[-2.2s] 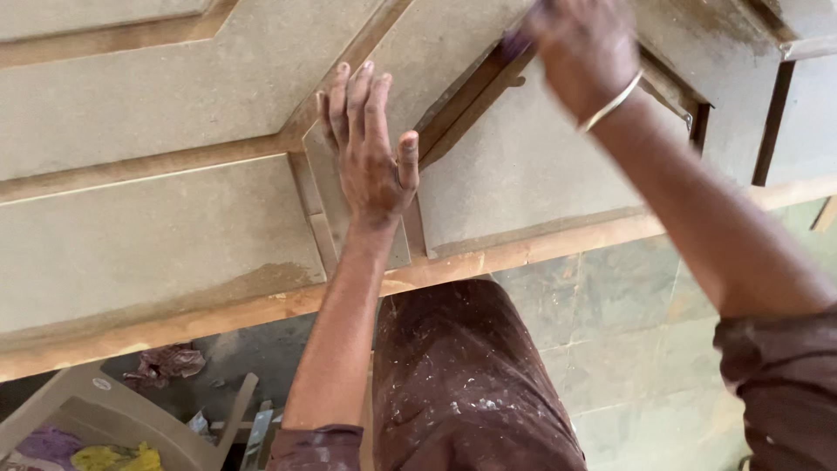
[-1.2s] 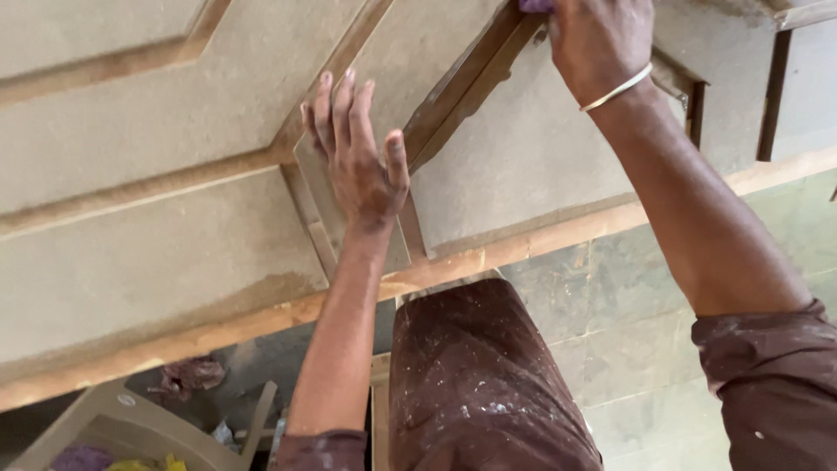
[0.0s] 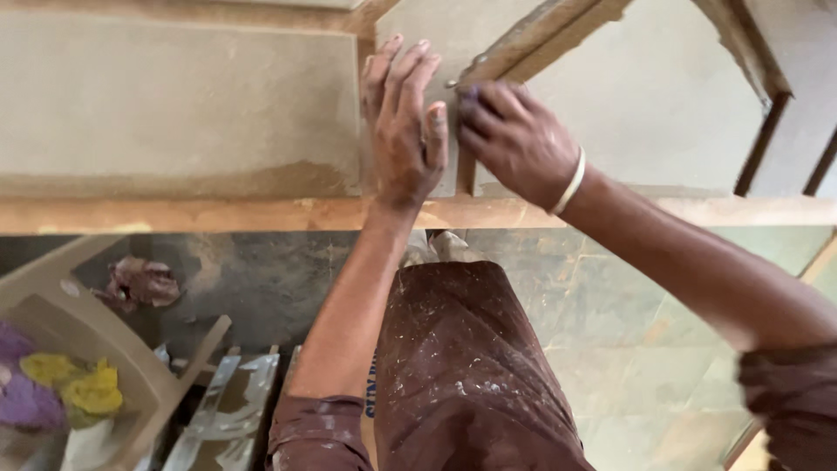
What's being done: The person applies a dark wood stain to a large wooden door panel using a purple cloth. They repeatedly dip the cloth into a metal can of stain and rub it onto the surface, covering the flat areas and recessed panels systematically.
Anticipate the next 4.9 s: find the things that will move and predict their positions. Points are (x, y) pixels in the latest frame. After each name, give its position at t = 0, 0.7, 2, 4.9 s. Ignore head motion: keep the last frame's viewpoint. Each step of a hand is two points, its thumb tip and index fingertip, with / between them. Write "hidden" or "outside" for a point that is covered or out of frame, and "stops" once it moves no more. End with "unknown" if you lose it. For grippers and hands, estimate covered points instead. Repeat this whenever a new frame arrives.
purple staining cloth: (471, 96) (450, 167) (642, 157) hidden
left hand: (436, 98)/(431, 54) (422, 95)/(407, 67) (450, 90)/(445, 53) (560, 95)/(545, 56)
right hand: (485, 146)/(467, 128) (477, 176)/(460, 175) (654, 193)/(630, 154) (738, 109)/(736, 66)

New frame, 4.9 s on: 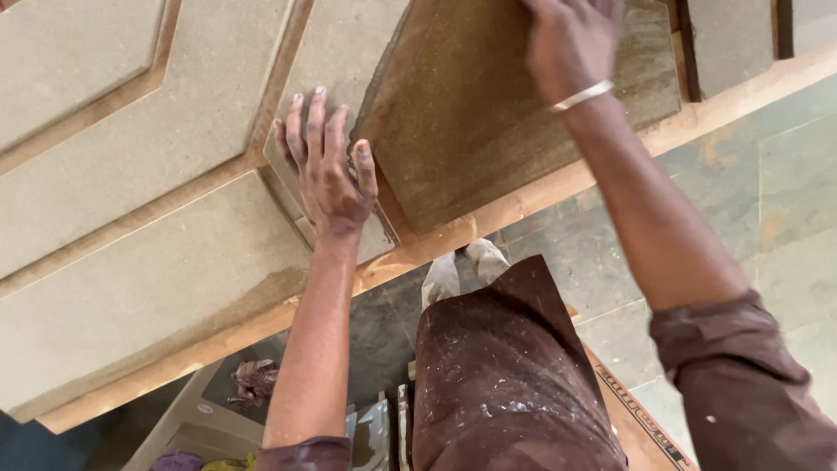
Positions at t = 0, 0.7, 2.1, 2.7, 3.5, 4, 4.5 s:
purple staining cloth: hidden (436, 203) (263, 108) (231, 145) (288, 146) (294, 51) (285, 57)
left hand: (359, 138)/(343, 108) (296, 175)/(276, 142) (215, 215)/(213, 173) (212, 218)/(201, 172) (235, 189)/(215, 149) (231, 148)/(197, 111) (219, 118)/(173, 70)
right hand: (555, 30)/outside (466, 232)/(432, 213) (311, 129)/(257, 125) (286, 165)/(246, 162) (335, 161)/(293, 136) (348, 119)/(302, 89) unknown

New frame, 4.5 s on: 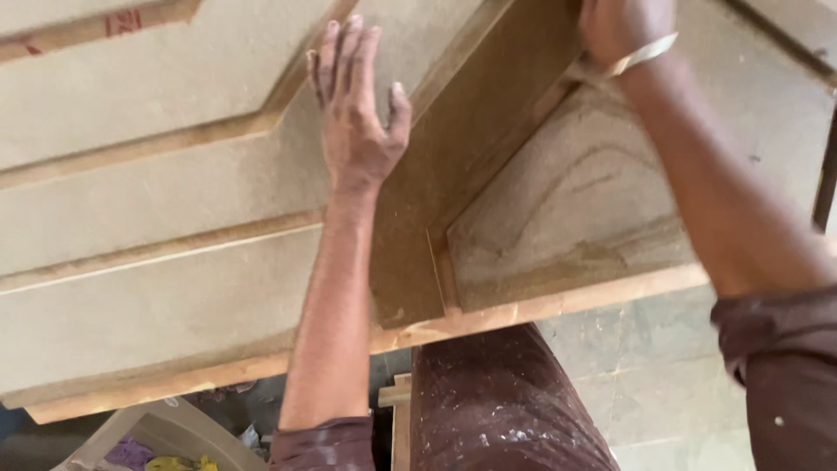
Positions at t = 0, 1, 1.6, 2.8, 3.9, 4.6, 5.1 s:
purple staining cloth: (455, 43) (437, 50) (605, 201) (572, 258) outside outside outside
left hand: (387, 83)/(368, 29) (230, 112)/(218, 68) (280, 94)/(270, 50) (275, 86)/(266, 40) outside outside outside

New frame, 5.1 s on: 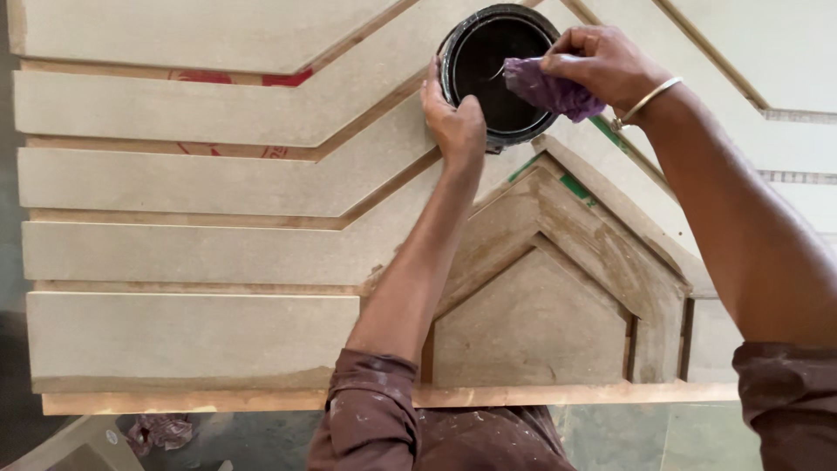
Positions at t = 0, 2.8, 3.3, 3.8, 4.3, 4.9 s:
purple staining cloth: (552, 88) hidden (346, 223) (258, 249) (269, 249) (311, 244)
left hand: (467, 100)/(433, 54) (327, 166)/(327, 137) (239, 202)/(235, 175) (205, 219)/(189, 192) (207, 222)/(185, 196) (218, 216)/(209, 185)

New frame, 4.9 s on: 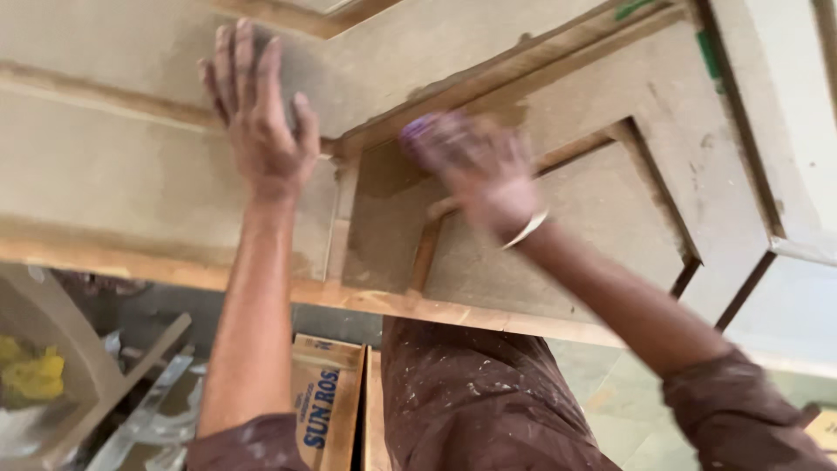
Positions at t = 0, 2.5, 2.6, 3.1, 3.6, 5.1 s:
purple staining cloth: (421, 133) outside outside (378, 171) (375, 145) (367, 166)
left hand: (296, 89)/(274, 38) (291, 90)/(269, 44) (285, 87)/(266, 41) (302, 119)/(297, 85) (315, 128)/(307, 98) (327, 146)/(321, 102)
right hand: (463, 170)/(429, 137) outside (588, 34)/(600, 2) (369, 169)/(377, 141) (365, 153)/(376, 136) (352, 166)/(360, 159)

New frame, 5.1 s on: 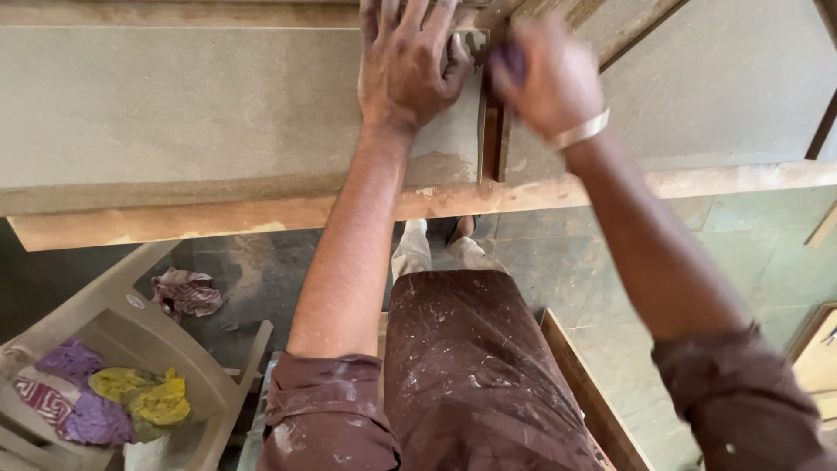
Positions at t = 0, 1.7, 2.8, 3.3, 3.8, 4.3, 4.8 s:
purple staining cloth: (507, 62) hidden outside outside outside outside outside
left hand: (454, 46)/outside (486, 24)/outside outside outside outside outside outside

